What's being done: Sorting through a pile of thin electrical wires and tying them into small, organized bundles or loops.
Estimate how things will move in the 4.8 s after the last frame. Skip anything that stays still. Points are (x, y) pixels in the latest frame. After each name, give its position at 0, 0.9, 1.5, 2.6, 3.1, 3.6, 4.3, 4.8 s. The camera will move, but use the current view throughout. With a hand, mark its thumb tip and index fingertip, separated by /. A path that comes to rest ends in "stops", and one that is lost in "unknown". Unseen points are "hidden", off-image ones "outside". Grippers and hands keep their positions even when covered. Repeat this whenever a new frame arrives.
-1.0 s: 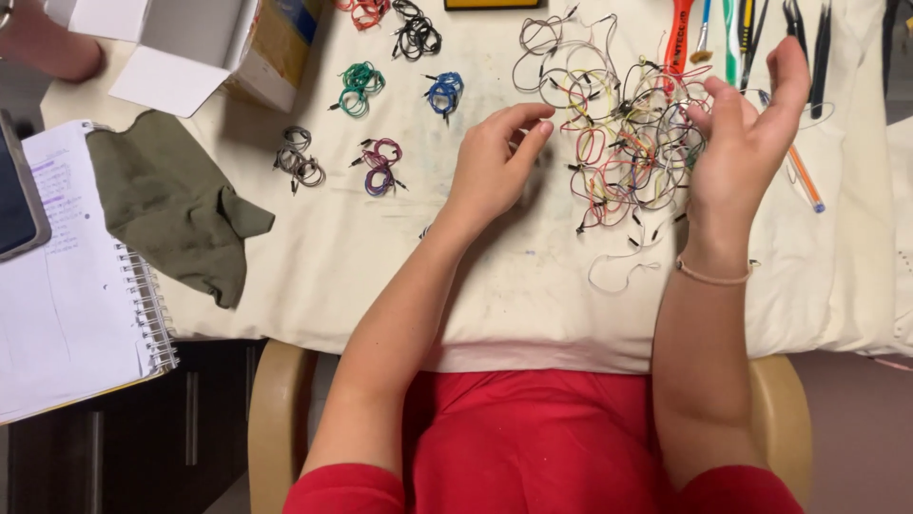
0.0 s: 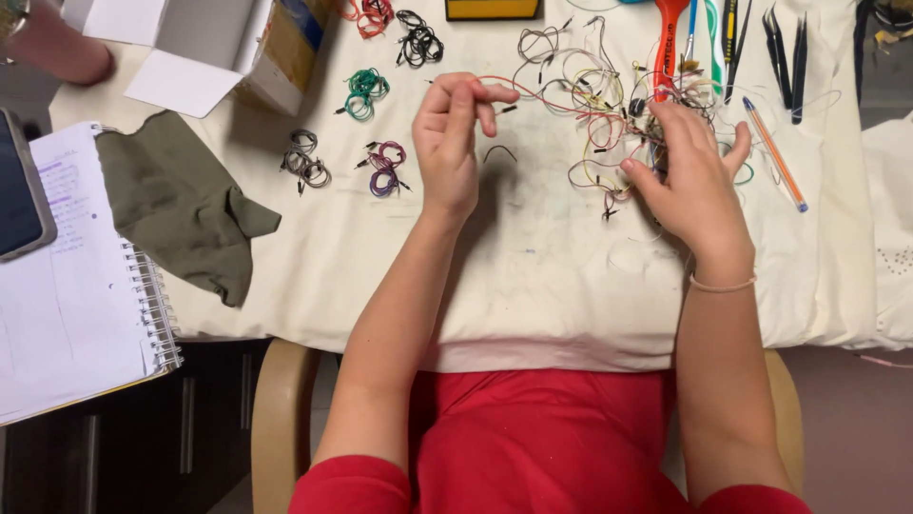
thin red wire: (539, 99) (553, 97) (588, 115) (524, 92) (575, 130) (530, 100) (554, 132) (556, 130)
left hand: (462, 87)/(481, 93) (542, 63)/(540, 86) (553, 150)/(554, 178) (521, 95)/(540, 88) (551, 158)/(560, 186) (531, 111)/(540, 93) (540, 117)/(549, 127) (551, 137)/(560, 146)
right hand: (629, 164)/(650, 109) (571, 97)/(568, 109) (652, 57)/(640, 70) (536, 149)/(534, 142) (592, 111)/(584, 112) (537, 146)/(530, 139) (569, 127)/(566, 123) (564, 125)/(562, 117)

